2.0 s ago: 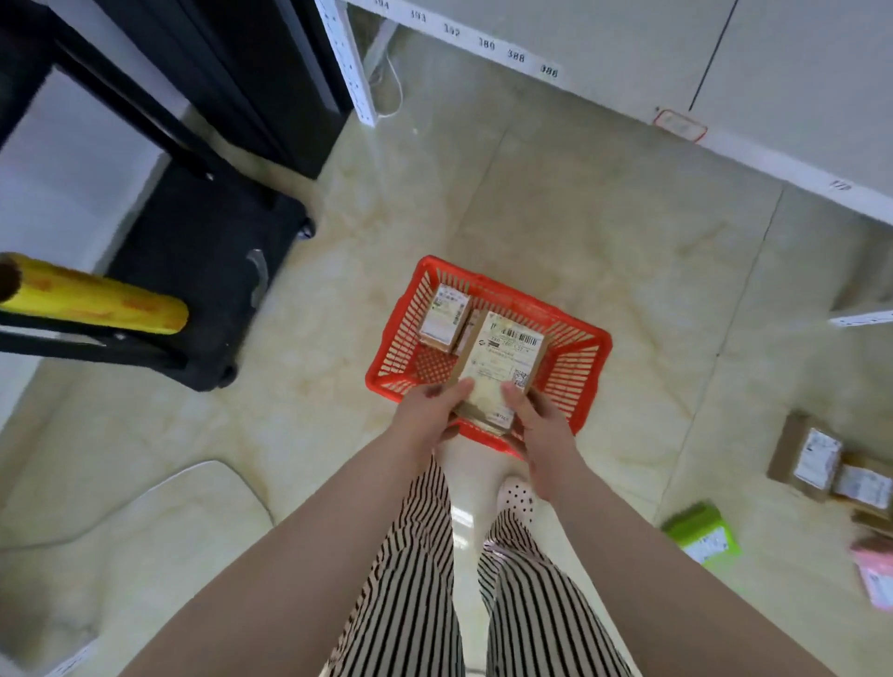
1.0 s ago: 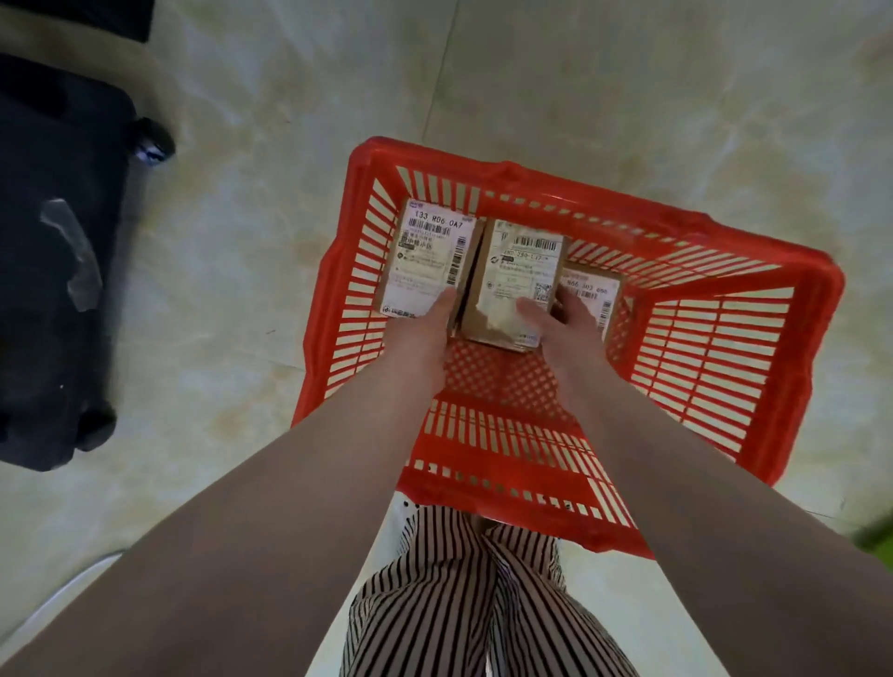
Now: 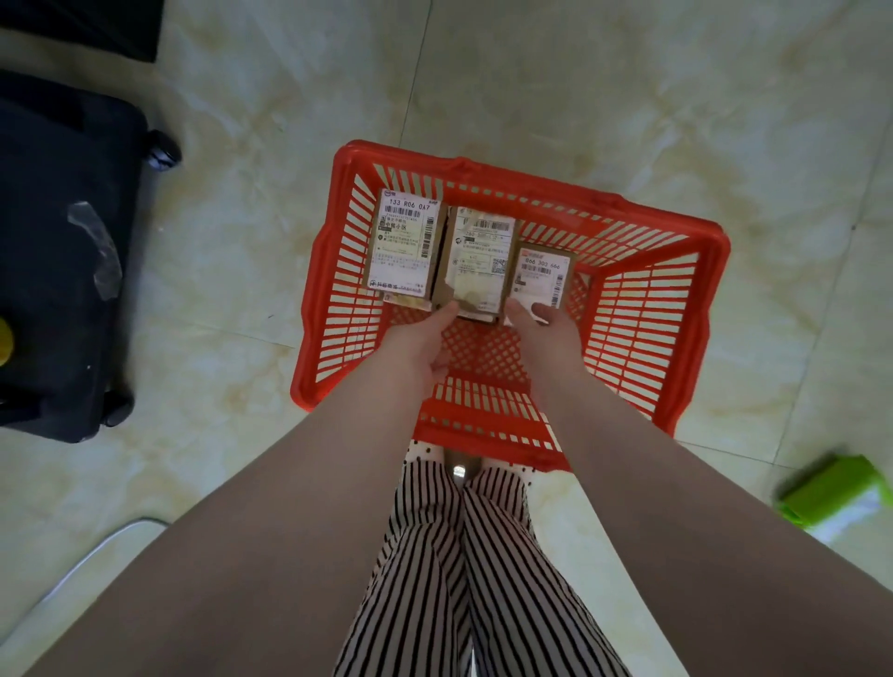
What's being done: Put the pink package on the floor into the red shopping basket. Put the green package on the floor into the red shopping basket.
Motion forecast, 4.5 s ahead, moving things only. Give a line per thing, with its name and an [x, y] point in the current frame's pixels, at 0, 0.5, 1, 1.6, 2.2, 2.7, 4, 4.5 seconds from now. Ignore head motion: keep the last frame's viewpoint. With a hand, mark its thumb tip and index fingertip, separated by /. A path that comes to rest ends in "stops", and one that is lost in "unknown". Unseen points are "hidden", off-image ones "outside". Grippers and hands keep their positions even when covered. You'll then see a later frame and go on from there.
left hand: [464, 304]/[447, 331] outside unknown
right hand: [511, 296]/[533, 303] outside unknown

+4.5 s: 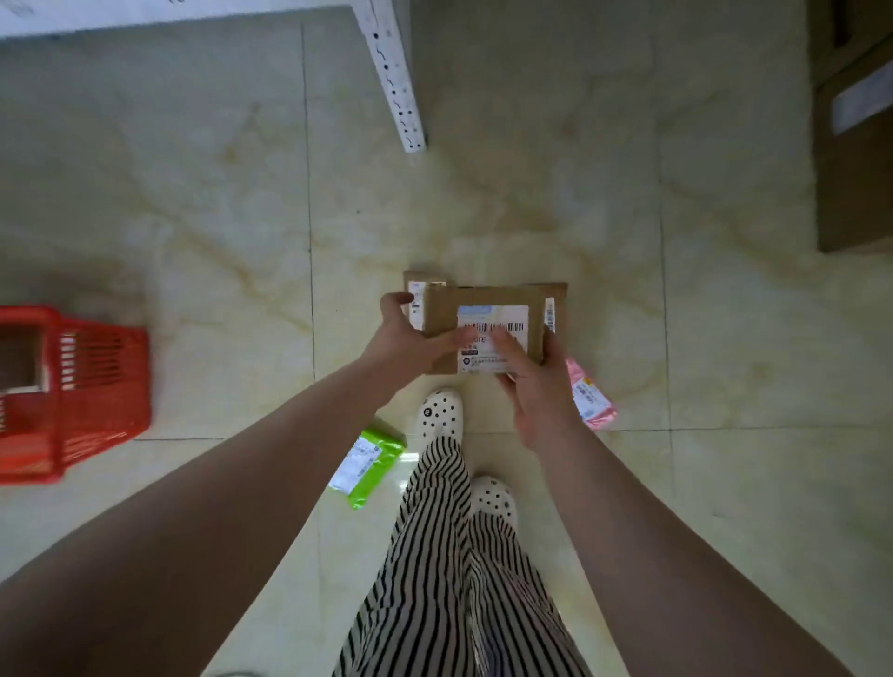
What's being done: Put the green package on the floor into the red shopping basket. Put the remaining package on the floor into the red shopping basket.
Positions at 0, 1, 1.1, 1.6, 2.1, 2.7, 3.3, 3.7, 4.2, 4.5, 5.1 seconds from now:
cardboard box with blue-edged label: [484, 329] [93, 596] outside outside outside outside [43, 341] [50, 340] [22, 341] stops
left hand: [470, 323]/[413, 293] [29, 659]/[78, 634] outside outside outside outside outside/[12, 369] outside/[18, 366] outside/[1, 385] outside outside
right hand: [485, 334]/[509, 316] [51, 644]/[108, 593] outside outside outside outside [8, 340]/[40, 332] outside/[52, 335] outside/[35, 345] outside outside

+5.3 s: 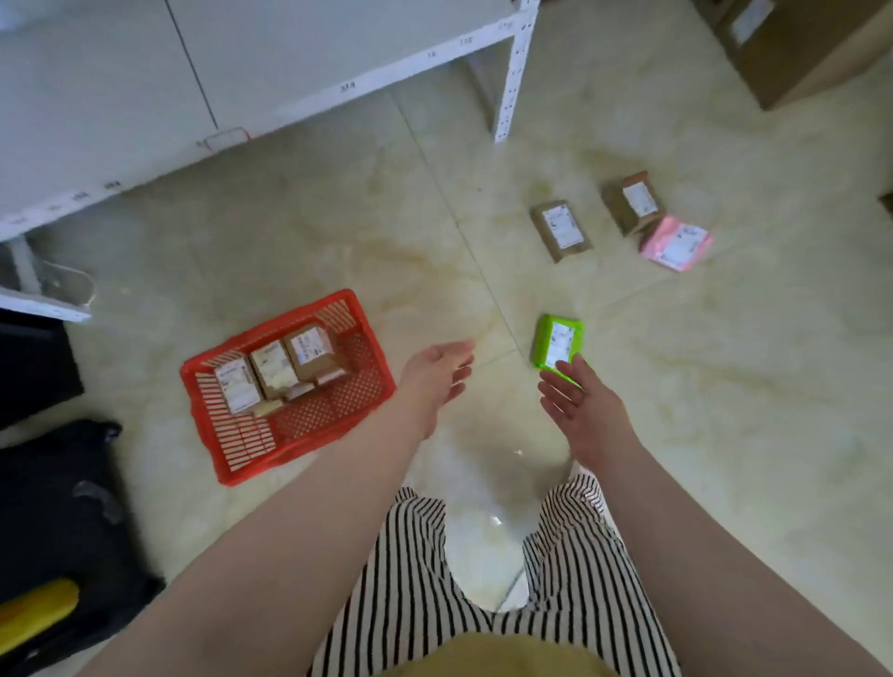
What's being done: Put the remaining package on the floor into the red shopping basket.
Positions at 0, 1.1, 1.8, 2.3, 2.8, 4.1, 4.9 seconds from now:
long flat cardboard box with white label: [561, 229] [561, 229] [561, 229] [561, 229] [558, 231] [596, 256] [351, 435]
left hand: [472, 345]/[470, 349] [800, 181]/[802, 188] [720, 147]/[717, 160] [599, 208]/[582, 225] [568, 235]/[558, 248] [614, 252]/[570, 275] [327, 478]/[306, 499]
right hand: [567, 357]/[551, 366] [891, 183]/[869, 200] [770, 126]/[776, 131] [628, 189]/[625, 202] [583, 230]/[578, 239] [642, 237]/[640, 233] [370, 428]/[385, 412]

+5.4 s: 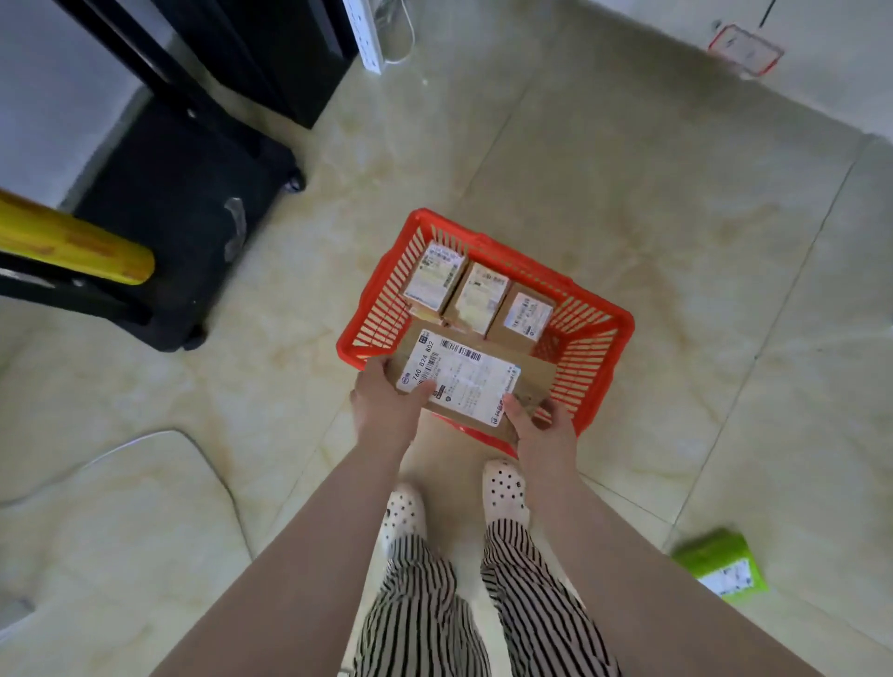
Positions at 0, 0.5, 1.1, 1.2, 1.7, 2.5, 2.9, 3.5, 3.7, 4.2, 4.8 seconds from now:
long flat cardboard box with white label: [467, 380] [439, 359] [437, 355] stops
left hand: [431, 382]/[397, 362] [408, 345]/[385, 323] [411, 341]/[397, 323] [418, 336]/[407, 324] [468, 353]/[461, 352] outside outside outside outside outside outside
right hand: [504, 398]/[524, 392] [446, 357]/[459, 363] [446, 355]/[452, 360] [448, 352]/[453, 357] [509, 391]/[501, 393] outside outside outside outside outside outside

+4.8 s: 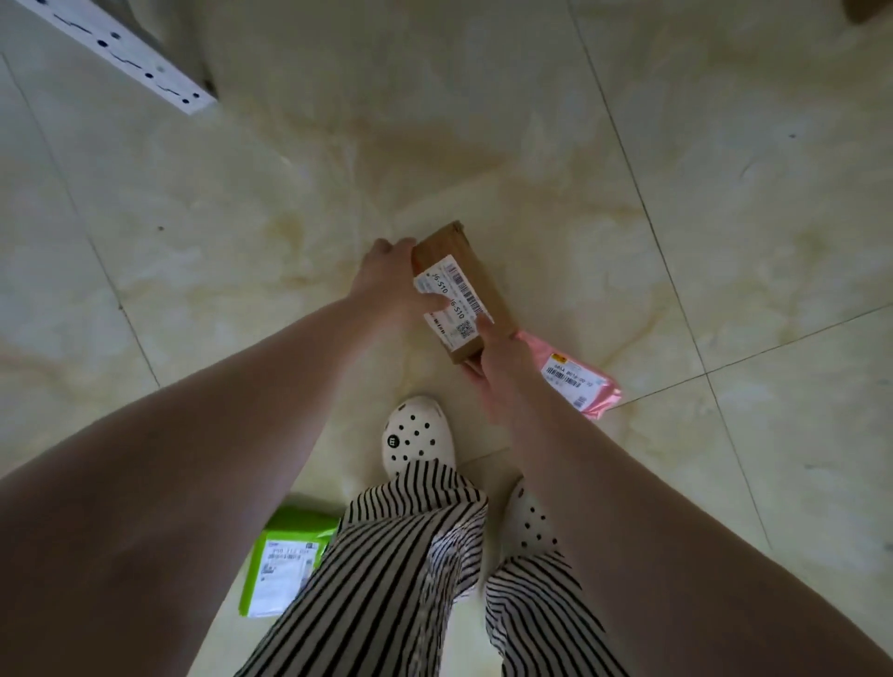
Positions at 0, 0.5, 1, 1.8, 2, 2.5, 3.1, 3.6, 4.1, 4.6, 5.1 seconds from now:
cardboard box with orange tape: [458, 293] [377, 346] hidden hidden hidden hidden outside outside outside outside outside
left hand: [446, 299]/[415, 243] [293, 370]/[188, 306] unknown
right hand: [475, 324]/[473, 336] [410, 400]/[432, 414] unknown

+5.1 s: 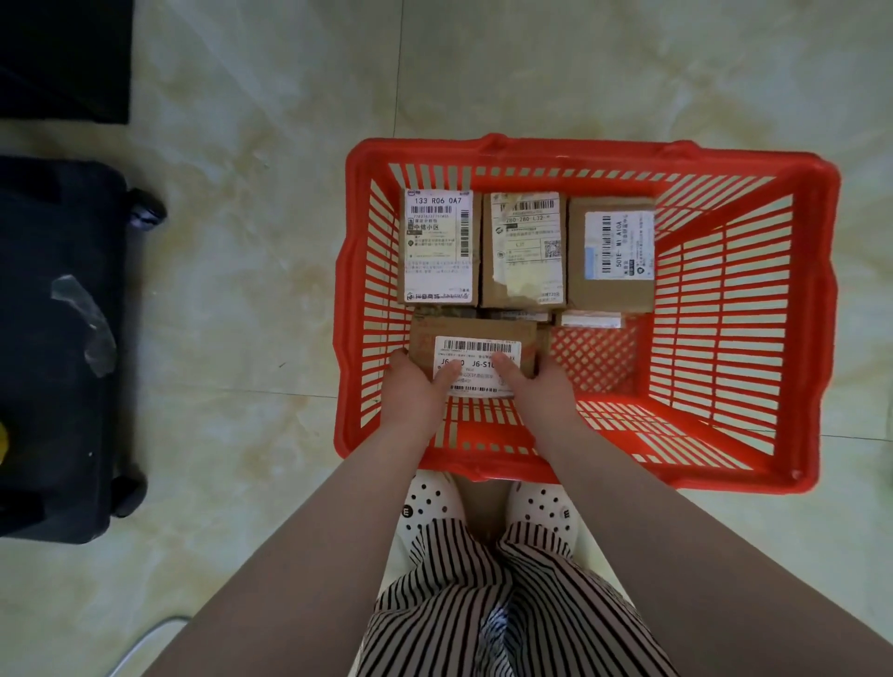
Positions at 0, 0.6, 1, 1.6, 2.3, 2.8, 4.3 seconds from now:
left hand: [456, 359]/[418, 351] [483, 408]/[453, 403] unknown
right hand: [495, 349]/[509, 353] [608, 412]/[586, 420] unknown

